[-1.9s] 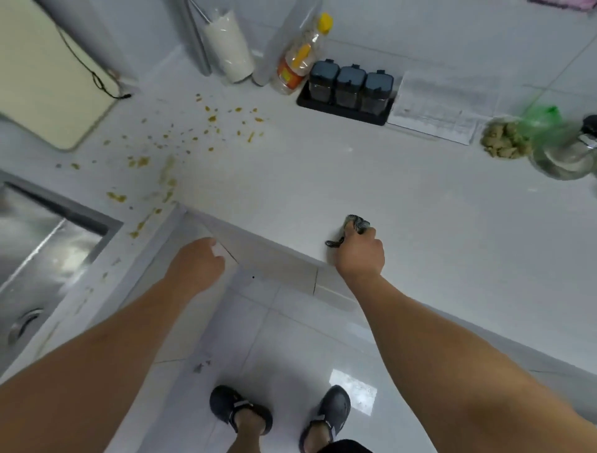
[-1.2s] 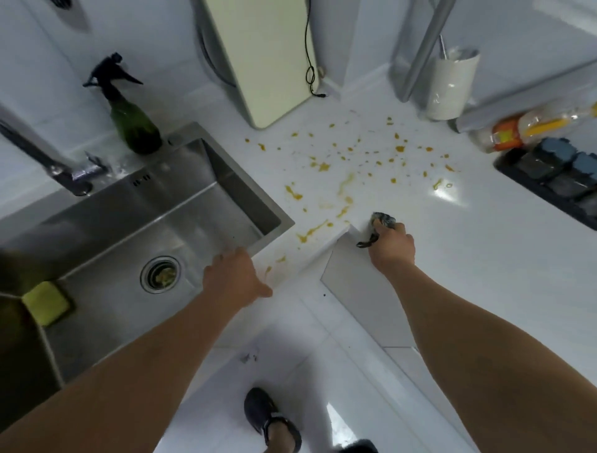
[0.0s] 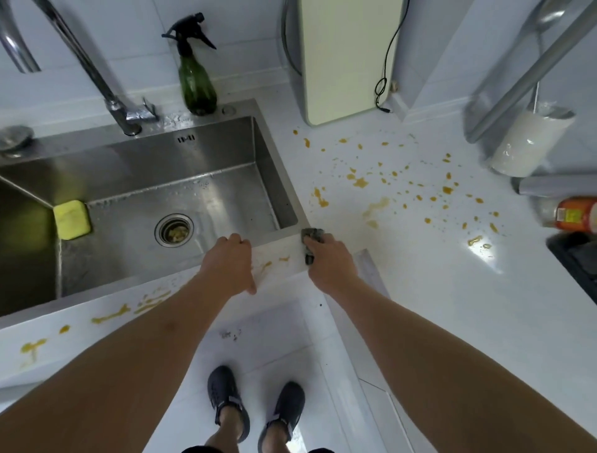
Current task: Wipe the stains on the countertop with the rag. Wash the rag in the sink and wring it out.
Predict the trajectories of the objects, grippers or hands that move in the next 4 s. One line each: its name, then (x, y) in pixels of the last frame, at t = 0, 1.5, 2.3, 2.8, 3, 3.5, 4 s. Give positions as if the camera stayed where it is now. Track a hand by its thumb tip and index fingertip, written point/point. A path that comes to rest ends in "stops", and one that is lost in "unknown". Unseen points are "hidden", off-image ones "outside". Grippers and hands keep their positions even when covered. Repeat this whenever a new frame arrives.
blue-gray rag: (311, 241) (303, 260) (69, 165) (42, 144) (69, 140) (93, 146) (66, 157)
chrome faucet handle: (142, 113) (142, 113) (142, 113) (142, 113) (142, 113) (130, 103) (114, 90)
left hand: (259, 294)/(247, 248) (236, 288)/(225, 253) (35, 174)/(45, 173) (28, 131)/(35, 139) (47, 133)/(59, 132) (68, 112)/(78, 124) (44, 110)/(68, 127)
right hand: (317, 259)/(306, 234) (318, 257)/(304, 255) (106, 165)/(106, 152) (122, 122)/(117, 116) (136, 116)/(133, 107) (146, 113)/(139, 100) (33, 110)/(39, 119)

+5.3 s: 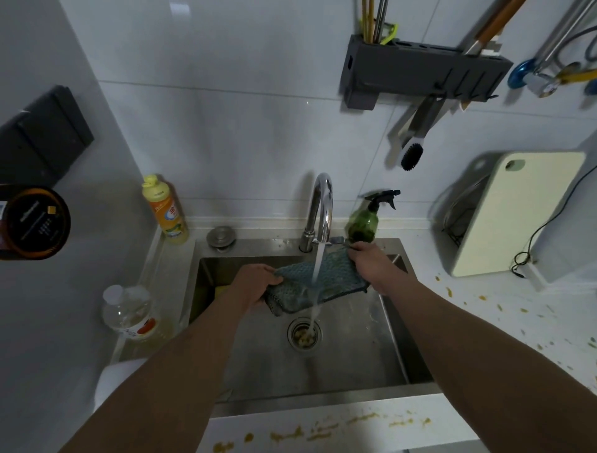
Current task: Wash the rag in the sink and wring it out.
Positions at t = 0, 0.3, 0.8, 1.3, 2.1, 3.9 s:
blue-gray rag: (315, 282) (289, 288) (323, 289) (312, 283) (327, 289) (317, 291)
left hand: (281, 280)/(279, 277) (267, 275)/(268, 278) (317, 262)/(319, 266) (305, 270)/(316, 260) (312, 254)/(315, 257) (319, 254)/(331, 267)
right hand: (349, 249)/(341, 251) (305, 253)/(303, 259) (337, 274)/(329, 276) (308, 261)/(304, 278) (329, 261)/(324, 283) (314, 269)/(303, 264)

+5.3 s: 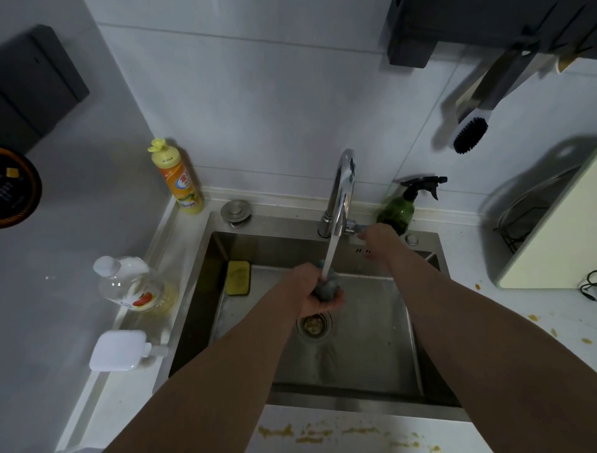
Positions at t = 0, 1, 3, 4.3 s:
blue-gray rag: (326, 285) (342, 279) (393, 281) (354, 301)
left hand: (325, 287)/(331, 277) (335, 281)/(340, 273) (409, 255)/(406, 268) (346, 308)/(341, 296)
right hand: (363, 243)/(362, 230) (342, 263)/(329, 261) (408, 256)/(402, 258) (366, 290)/(373, 283)

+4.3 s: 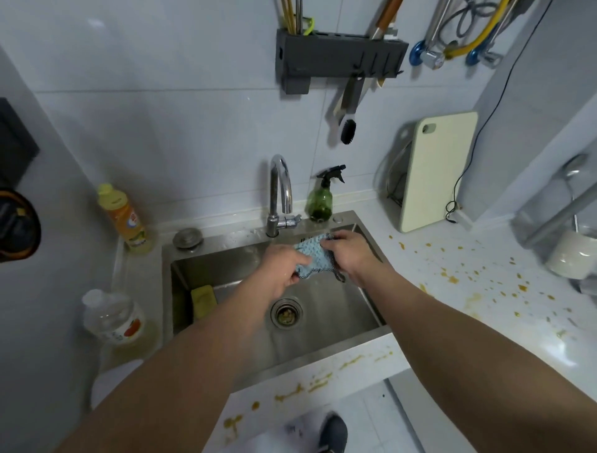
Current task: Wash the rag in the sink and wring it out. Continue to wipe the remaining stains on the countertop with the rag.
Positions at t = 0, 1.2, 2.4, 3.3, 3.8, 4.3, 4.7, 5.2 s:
blue-gray rag: (315, 256) (385, 288) (464, 326) (399, 347) (362, 357) (358, 353) (405, 342) (366, 352)
left hand: (312, 262)/(305, 257) (350, 284)/(352, 275) (397, 384)/(360, 340) (385, 368)/(360, 329) (321, 421)/(301, 369) (313, 421)/(298, 364) stops
right hand: (321, 244)/(323, 240) (380, 281)/(381, 280) (471, 349)/(464, 335) (408, 364)/(392, 345) (363, 379)/(350, 357) (351, 369)/(348, 360) (414, 361)/(400, 343) (376, 359)/(362, 352)

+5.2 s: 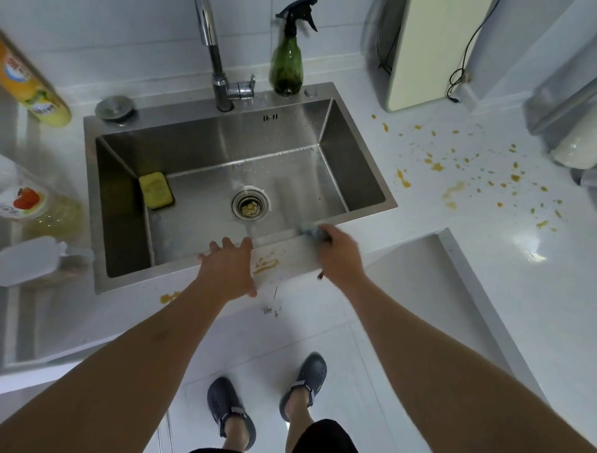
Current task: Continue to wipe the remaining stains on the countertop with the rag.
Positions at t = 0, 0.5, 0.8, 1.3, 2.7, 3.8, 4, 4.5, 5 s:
blue-gray rag: (318, 235) (318, 238) (299, 252) (250, 260) (195, 273) (146, 279) (187, 268) (309, 238) (380, 215)
left hand: (257, 298)/(247, 247) (256, 297)/(246, 247) (260, 297)/(247, 244) (187, 320)/(169, 269) (144, 329)/(128, 272) (133, 308)/(132, 295) (144, 305)/(140, 284) (221, 284)/(219, 265) (313, 255)/(312, 239)
right hand: (327, 242)/(313, 235) (312, 248)/(312, 242) (305, 269)/(297, 252) (258, 276)/(259, 258) (192, 289)/(195, 279) (142, 315)/(132, 298) (183, 286)/(179, 273) (298, 262)/(297, 245) (378, 233)/(372, 218)

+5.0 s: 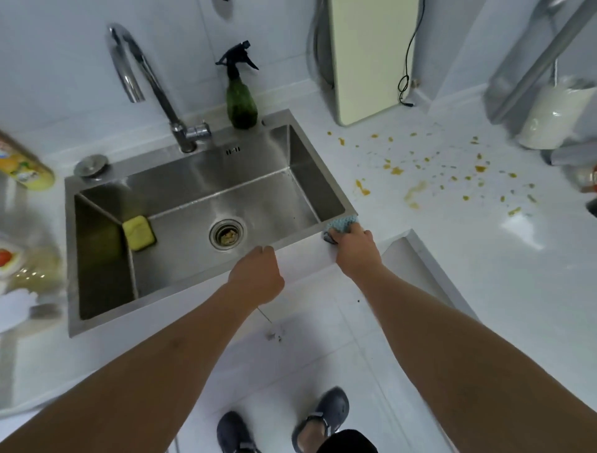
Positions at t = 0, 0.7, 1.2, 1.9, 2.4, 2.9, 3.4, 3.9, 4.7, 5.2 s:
blue-gray rag: (340, 226) (540, 262) (430, 223) (488, 281) outside (596, 296) (567, 240) (570, 226) (518, 217) (499, 226)
left hand: (269, 274)/(270, 258) (376, 251)/(368, 229) (363, 245)/(361, 247) (445, 253)/(451, 242) (456, 258)/(454, 251) (487, 235)/(484, 239) (483, 264)/(487, 238) (449, 230)/(437, 220) (387, 230)/(365, 217) (380, 227)/(376, 226)
right hand: (340, 244)/(334, 229) (530, 281)/(528, 267) (416, 240)/(420, 220) (471, 300)/(479, 280) outside (586, 312)/(596, 297) (563, 257)/(561, 236) (560, 240)/(562, 227) (509, 238)/(517, 220) (483, 247)/(500, 229)

